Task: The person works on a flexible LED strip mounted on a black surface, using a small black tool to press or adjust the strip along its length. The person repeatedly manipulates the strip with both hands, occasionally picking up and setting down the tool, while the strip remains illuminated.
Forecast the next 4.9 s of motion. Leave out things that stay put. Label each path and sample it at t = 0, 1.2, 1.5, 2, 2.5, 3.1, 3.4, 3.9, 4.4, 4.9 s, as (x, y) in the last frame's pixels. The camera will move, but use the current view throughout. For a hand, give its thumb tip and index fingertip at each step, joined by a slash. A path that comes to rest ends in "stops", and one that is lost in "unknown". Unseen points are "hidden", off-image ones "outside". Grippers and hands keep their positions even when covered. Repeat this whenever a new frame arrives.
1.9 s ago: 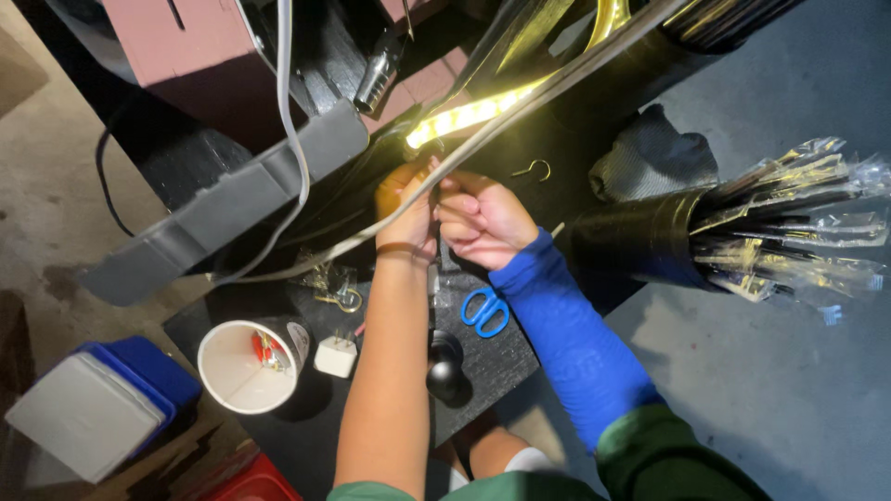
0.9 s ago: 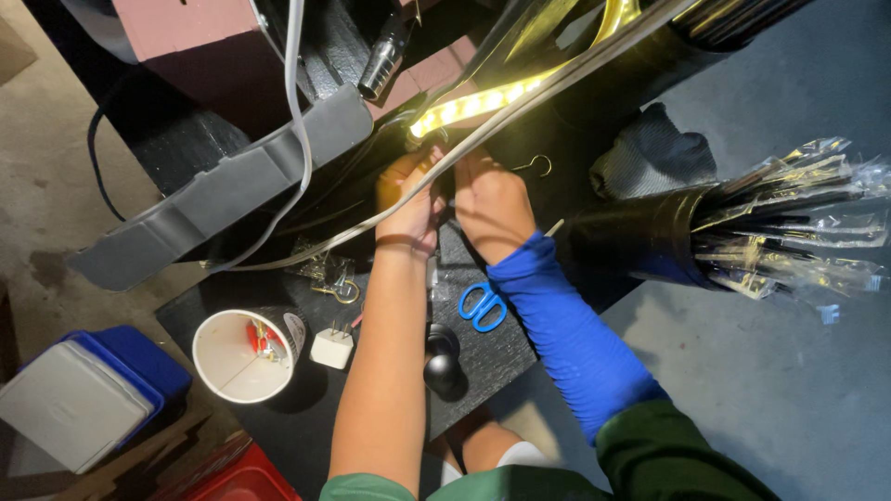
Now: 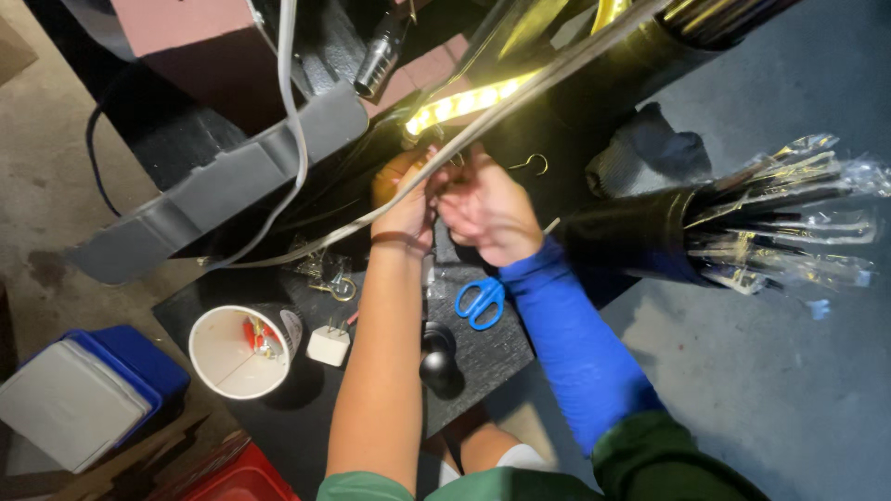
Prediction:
left hand: (433, 156)/(438, 157) (426, 150)/(430, 151) (425, 148)/(427, 147) (425, 154)/(422, 152) (425, 147)/(429, 157) (427, 147)/(429, 150) (430, 143)/(434, 150) (432, 147)/(438, 150) (412, 149)/(427, 152) (397, 148)/(433, 149)
right hand: (451, 165)/(449, 178) (433, 150)/(436, 169) (448, 143)/(451, 156) (447, 177)/(455, 168) (450, 150)/(452, 162) (443, 173)/(449, 161) (452, 146)/(438, 159) (460, 148)/(448, 167) (454, 157)/(450, 151) (460, 163)/(460, 173)

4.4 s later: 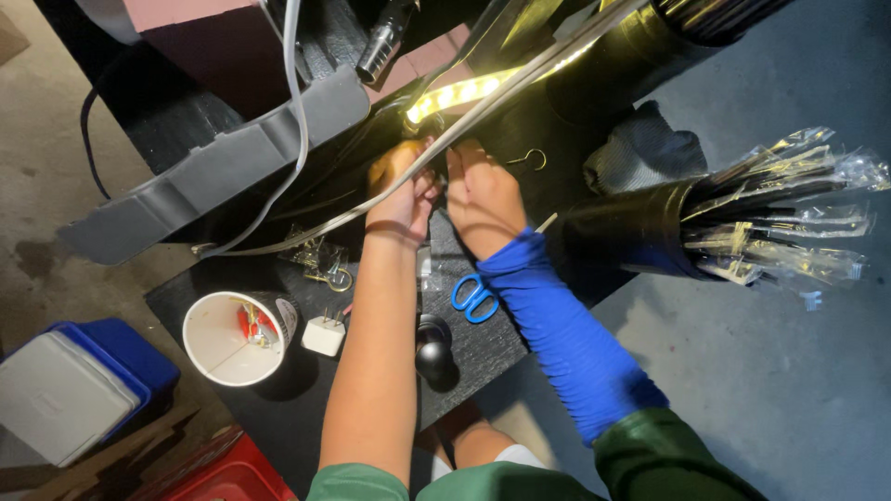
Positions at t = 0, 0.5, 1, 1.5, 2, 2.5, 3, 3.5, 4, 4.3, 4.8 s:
left hand: (411, 144)/(426, 148) (396, 143)/(433, 145) (433, 141)/(435, 149) stops
right hand: (453, 152)/(450, 147) (459, 158)/(459, 169) (446, 153)/(450, 171) (443, 146)/(441, 165) (452, 143)/(450, 173) (451, 147)/(442, 167) (448, 152)/(445, 171) (450, 150)/(441, 168) (455, 154)/(444, 178) (461, 147)/(459, 159) (465, 149)/(443, 178)

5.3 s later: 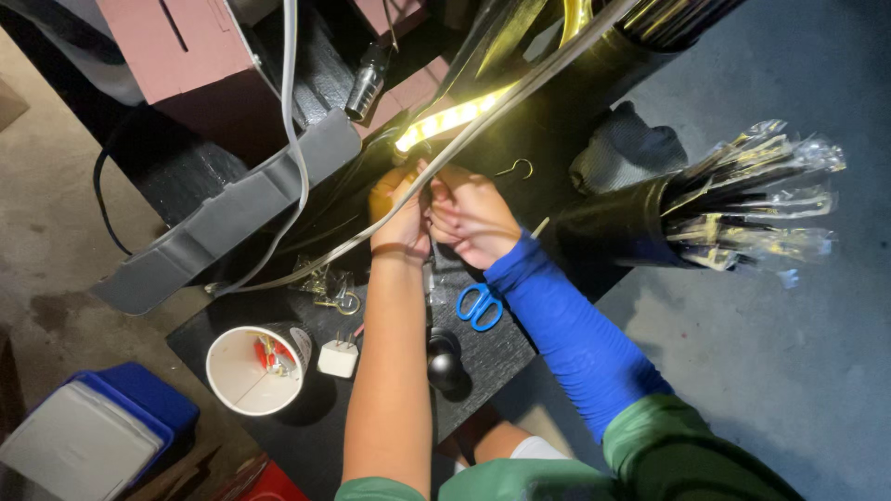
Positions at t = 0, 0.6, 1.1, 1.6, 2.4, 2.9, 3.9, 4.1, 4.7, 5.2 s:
brass screw hook: hidden hidden hidden hidden hidden hidden (420, 176) (425, 174) (443, 169) hidden
left hand: (422, 162)/(428, 166) (414, 168)/(415, 170) (408, 173)/(410, 167) (417, 171)/(418, 171) (417, 168)/(424, 173) (424, 167)/(428, 171) (387, 163)/(405, 165) (390, 159)/(409, 164) (421, 158)/(422, 168) (431, 165)/(435, 167)
right hand: (438, 170)/(438, 194) (438, 161)/(435, 168) (433, 174)/(438, 184) (437, 170)/(430, 195) (438, 172)/(433, 193) (437, 183)/(459, 186) (427, 168)/(426, 163) (423, 171)/(416, 169) (449, 189)/(457, 179) (455, 164)/(439, 182)

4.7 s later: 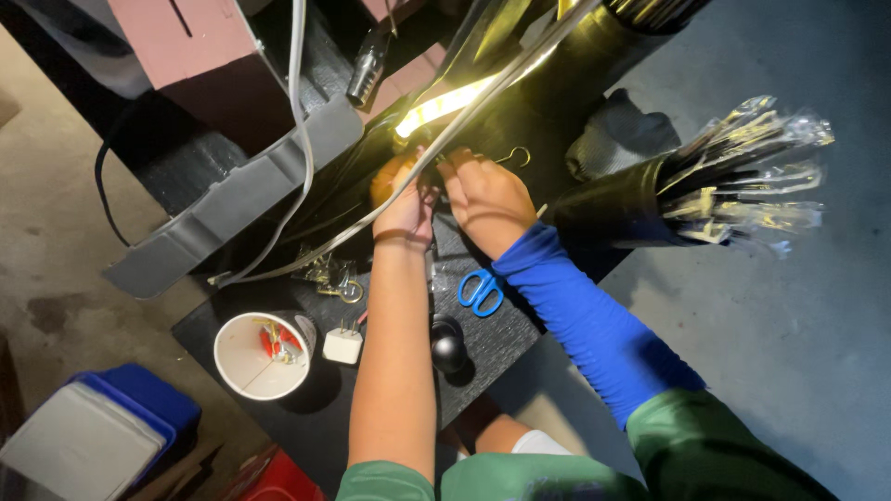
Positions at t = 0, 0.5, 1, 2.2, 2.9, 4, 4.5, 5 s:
left hand: (420, 149)/(421, 160) (430, 156)/(434, 157) (439, 149)/(445, 150) (435, 138)/(441, 141) (430, 132)/(438, 141) (438, 139)/(443, 141) stops
right hand: (448, 177)/(456, 168) (454, 154)/(439, 172) (453, 154)/(447, 159) (457, 155)/(451, 166) (460, 138)/(435, 154) (449, 147)/(448, 147) (449, 144)/(439, 147) (455, 162)/(457, 159)

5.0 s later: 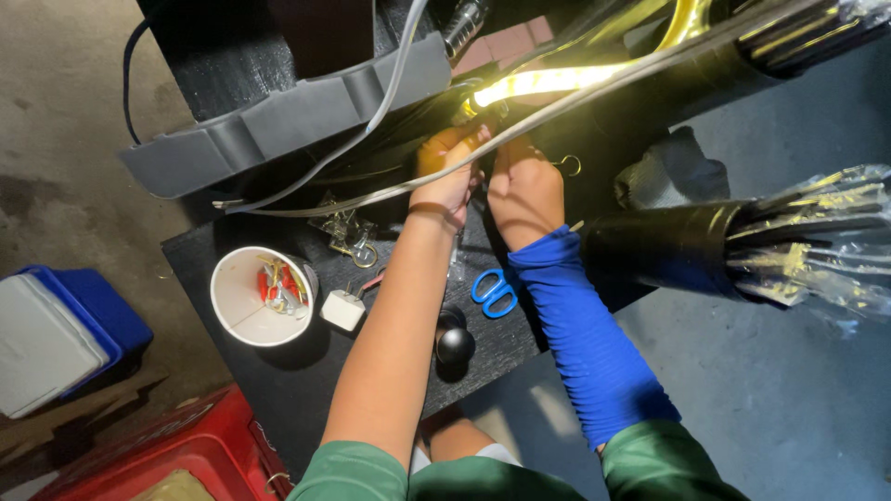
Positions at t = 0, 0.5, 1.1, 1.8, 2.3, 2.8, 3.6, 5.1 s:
black tamper-shaped tool: (451, 335) (451, 335) (451, 335) (451, 335) (451, 335) (451, 335) (451, 335) (507, 295)
left hand: (486, 129)/(485, 138) (483, 135)/(488, 137) (481, 130)/(482, 138) (483, 133)/(485, 137) (483, 136)/(485, 140) (478, 136)/(483, 140) (480, 139)/(484, 145) (467, 140)/(471, 146)
right hand: (500, 159)/(502, 156) (505, 146)/(497, 148) (503, 160)/(503, 153) (520, 138)/(511, 160) (494, 155)/(499, 170) (507, 148)/(494, 168) (497, 152)/(485, 174) (536, 242)/(495, 272)

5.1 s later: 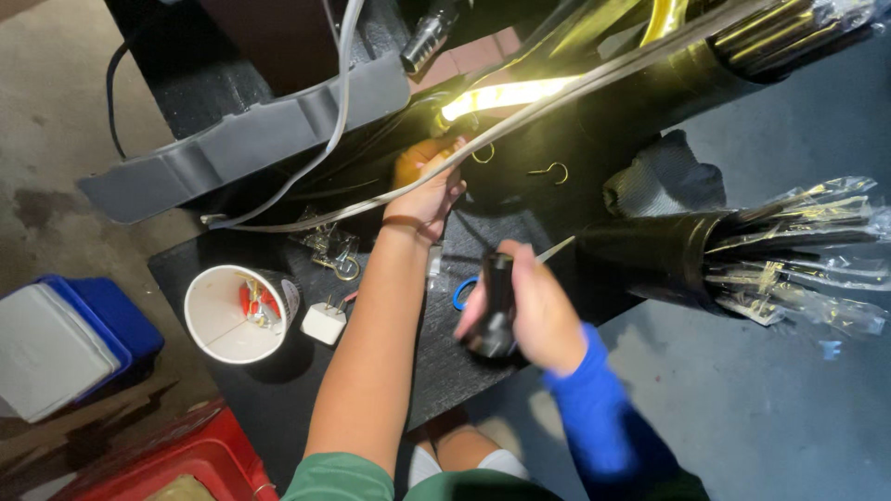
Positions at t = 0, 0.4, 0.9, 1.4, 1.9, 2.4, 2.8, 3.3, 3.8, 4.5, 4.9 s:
black tamper-shaped tool: (494, 306) (518, 244) (512, 213) (515, 210) (517, 214) (515, 202) (531, 233) (505, 242) (509, 213) (509, 210) (505, 201)
right hand: (523, 251)/(484, 282) (502, 245)/(514, 222) (495, 216)/(519, 206) (499, 216)/(518, 199) (496, 210)/(517, 198) (495, 204)/(521, 183) (519, 233)/(554, 212) (509, 250)/(511, 227) (491, 217)/(520, 203) (495, 218)/(524, 198) (492, 209)/(520, 201)

